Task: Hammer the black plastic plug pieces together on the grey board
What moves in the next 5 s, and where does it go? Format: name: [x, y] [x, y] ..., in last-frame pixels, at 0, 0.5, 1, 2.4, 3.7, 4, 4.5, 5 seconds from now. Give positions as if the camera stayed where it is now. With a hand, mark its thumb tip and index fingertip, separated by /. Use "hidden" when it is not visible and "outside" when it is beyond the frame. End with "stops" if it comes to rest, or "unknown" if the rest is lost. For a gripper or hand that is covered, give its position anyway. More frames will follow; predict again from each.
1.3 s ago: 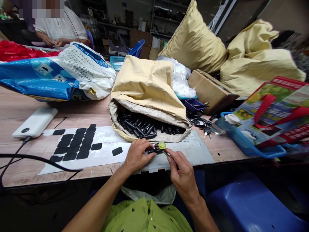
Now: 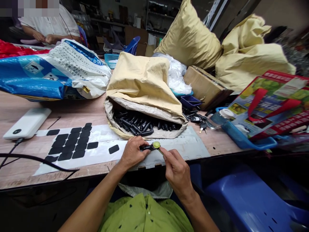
small mallet with yellow-green tip and black handle: [165, 153] [177, 144] [178, 143] [179, 143] [166, 146] [170, 142] [174, 140] [175, 140]
black plastic plug piece: [147, 148] [151, 144] [152, 142] hidden hidden hidden hidden hidden
black plastic plug piece: hidden hidden hidden [148, 135] [149, 145] stops
left hand: [148, 149]/[150, 146] [149, 143]/[149, 145] [147, 139]/[144, 150] [149, 137]/[147, 134] [151, 147]/[150, 143] [151, 147]/[150, 143] [152, 144]/[151, 144] [152, 148]/[151, 144]
right hand: [169, 156]/[162, 146] [178, 142]/[172, 139] [173, 140]/[170, 137] [173, 141]/[170, 137] [166, 148]/[160, 140] [169, 141]/[163, 136] [168, 138]/[165, 135] [168, 138]/[166, 135]

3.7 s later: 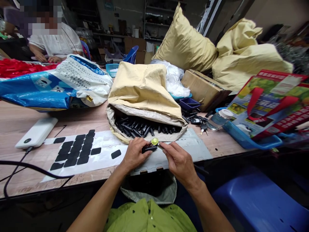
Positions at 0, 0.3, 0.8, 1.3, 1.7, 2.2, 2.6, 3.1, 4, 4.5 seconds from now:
small mallet with yellow-green tip and black handle: [165, 149] [169, 145] [174, 143] stops
black plastic plug piece: [149, 149] [149, 149] [150, 149] [149, 150] [149, 151] [149, 151] [149, 150] [149, 149] [148, 146] [143, 141]
left hand: [152, 151]/[150, 147] [152, 152]/[150, 147] [152, 148]/[151, 148] [153, 152]/[151, 148] [153, 153]/[151, 149] [153, 153]/[151, 149] [151, 152]/[151, 148] [152, 151]/[151, 148] [150, 148]/[150, 145] [146, 144]/[145, 139]
right hand: [166, 151]/[159, 144] [168, 144]/[163, 140] [168, 141]/[165, 138] stops

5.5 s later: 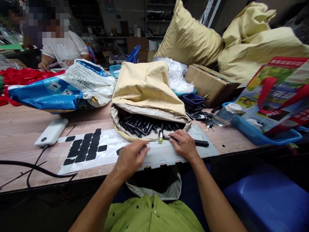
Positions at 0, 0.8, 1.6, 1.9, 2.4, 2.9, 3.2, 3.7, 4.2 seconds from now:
small mallet with yellow-green tip and black handle: [178, 139] [179, 140] [175, 141] [175, 142] [171, 147] [179, 141] stops
black plastic plug piece: hidden [145, 134] [154, 145] [154, 144] [152, 145] [155, 148] [155, 147] [156, 144] [167, 185]
left hand: [147, 148]/[149, 144] [148, 135]/[149, 132] [156, 147]/[154, 144] [155, 147]/[154, 144] [156, 147]/[154, 144] [156, 150]/[155, 147] [157, 148]/[155, 148] [154, 142]/[152, 149] [165, 186]/[164, 186]
right hand: [171, 138]/[169, 136] [171, 139]/[169, 136] [174, 141]/[168, 135] [175, 144]/[168, 137] [170, 147]/[162, 141] [173, 139]/[169, 136] stops

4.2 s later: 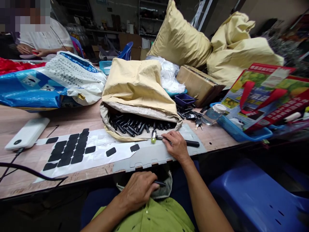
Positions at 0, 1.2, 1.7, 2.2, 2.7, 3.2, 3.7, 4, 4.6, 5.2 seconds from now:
small mallet with yellow-green tip and black handle: [171, 140] [172, 140] [172, 140] [171, 138] [162, 141] [168, 140] [169, 137] [169, 137] [169, 138] [171, 139]
black plastic plug piece: hidden [130, 133] [147, 141] [146, 144] [146, 143] [145, 144] [146, 139] [147, 139] hidden hidden
left hand: [157, 184]/[155, 185] [129, 135]/[132, 134] [147, 144]/[146, 141] [147, 145]/[148, 142] [147, 145]/[147, 142] [146, 146]/[147, 142] [143, 135]/[139, 145] [144, 136]/[141, 146] [147, 183]/[148, 177] [142, 139]/[142, 140]
right hand: [164, 139]/[162, 135] [164, 139]/[162, 136] [165, 138]/[162, 136] [169, 137]/[164, 131] [163, 143]/[156, 138] [165, 137]/[161, 134] [165, 137]/[162, 135] [165, 137]/[162, 135] [165, 137]/[162, 135] [169, 134]/[167, 132]

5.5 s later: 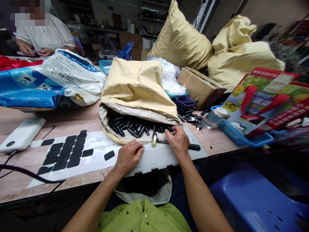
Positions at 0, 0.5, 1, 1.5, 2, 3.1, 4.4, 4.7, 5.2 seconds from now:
small mallet with yellow-green tip and black handle: [173, 143] [173, 143] [173, 143] [173, 143] [173, 143] [173, 143] [163, 151] [157, 153] [171, 145]
black plastic plug piece: [169, 130] [164, 140] [149, 153] [148, 151] [150, 152] [145, 150] [144, 148] [142, 149] [143, 142]
left hand: [142, 148]/[143, 149] [144, 150]/[142, 137] [146, 153]/[149, 148] [142, 152]/[148, 149] [142, 152]/[147, 149] [144, 150]/[146, 147] [147, 150]/[146, 147] [147, 151]/[146, 147] [141, 143]/[144, 143]
right hand: [168, 130]/[170, 128] [168, 144]/[167, 142] [154, 158]/[152, 153] [147, 153]/[147, 154] [145, 153]/[149, 154] [151, 147]/[153, 145] [165, 153]/[160, 148] [159, 153]/[155, 149] [167, 143]/[165, 142]

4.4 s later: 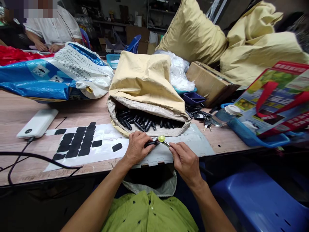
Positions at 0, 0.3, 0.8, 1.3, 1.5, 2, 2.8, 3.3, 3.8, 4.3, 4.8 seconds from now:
small mallet with yellow-green tip and black handle: [171, 146] [164, 148] [179, 141] [179, 141] [179, 141] [179, 141] [180, 141] [181, 141] [177, 142] [168, 146] [181, 141]
black plastic plug piece: [151, 142] [149, 144] [150, 137] [150, 138] [159, 151] hidden hidden hidden hidden hidden hidden
black plastic plug piece: hidden hidden hidden hidden hidden hidden [146, 128] [152, 140] [153, 142] [150, 141] [153, 140]
left hand: [154, 145]/[153, 142] [153, 146]/[152, 142] [149, 137]/[151, 138] [149, 137]/[151, 139] [157, 152]/[158, 150] [153, 150]/[152, 146] [144, 133]/[143, 129] [153, 143]/[154, 140] [154, 144]/[155, 140] [153, 144]/[155, 141] [152, 140]/[154, 140]
right hand: [172, 148]/[168, 144] [167, 149]/[162, 144] [175, 139]/[172, 138] [175, 140]/[172, 138] [175, 140]/[172, 138] [174, 140]/[172, 138] [174, 140]/[172, 138] [176, 138]/[173, 135] [176, 143]/[170, 137] [170, 145]/[162, 140] [176, 138]/[172, 136]

